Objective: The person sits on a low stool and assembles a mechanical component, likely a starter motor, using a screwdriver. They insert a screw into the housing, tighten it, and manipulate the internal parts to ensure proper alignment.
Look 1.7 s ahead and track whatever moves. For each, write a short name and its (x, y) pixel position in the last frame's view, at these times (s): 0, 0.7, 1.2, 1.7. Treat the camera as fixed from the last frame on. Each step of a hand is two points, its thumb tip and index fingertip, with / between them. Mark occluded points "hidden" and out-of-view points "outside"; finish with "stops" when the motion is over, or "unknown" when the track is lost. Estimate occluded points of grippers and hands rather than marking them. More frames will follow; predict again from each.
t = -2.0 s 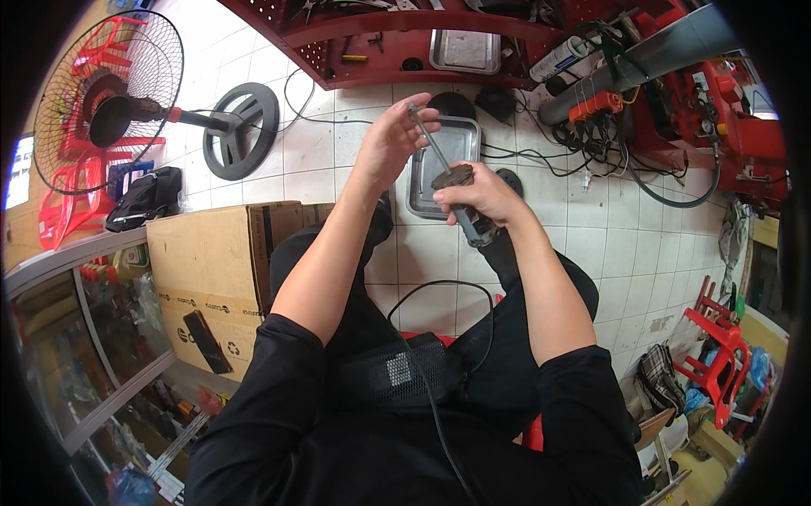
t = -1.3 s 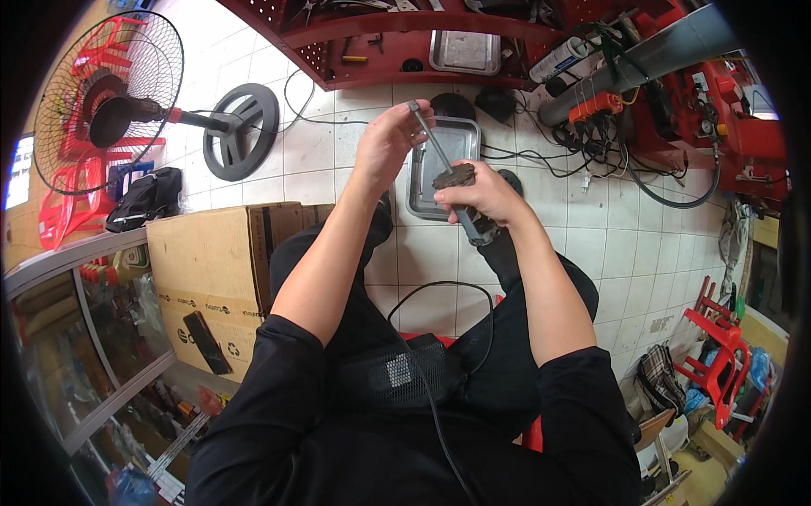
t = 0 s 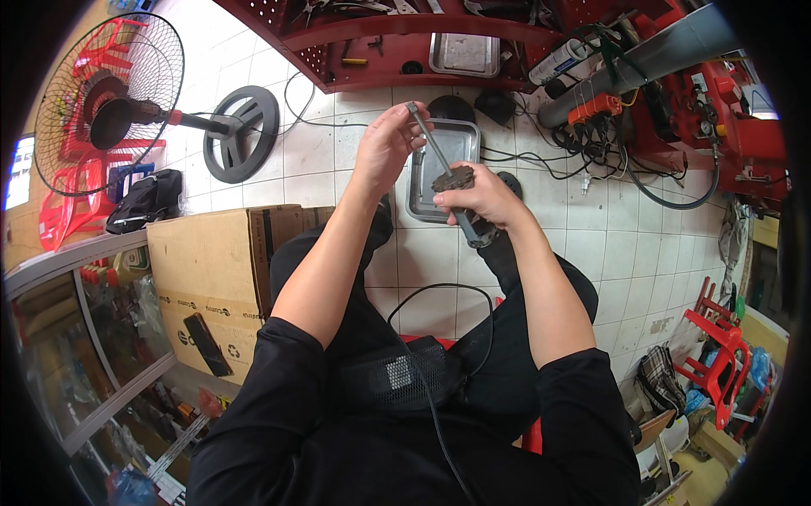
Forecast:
dark metal cylindrical component with long steel rod: (457, 191) (457, 189) (446, 176) (430, 164)
left hand: (399, 109)/(420, 106) (402, 105)/(423, 108) (432, 123)/(426, 123) (431, 123)/(416, 121)
right hand: (438, 201)/(442, 186) (437, 200)/(444, 182) (428, 196)/(448, 161) (439, 179)/(448, 156)

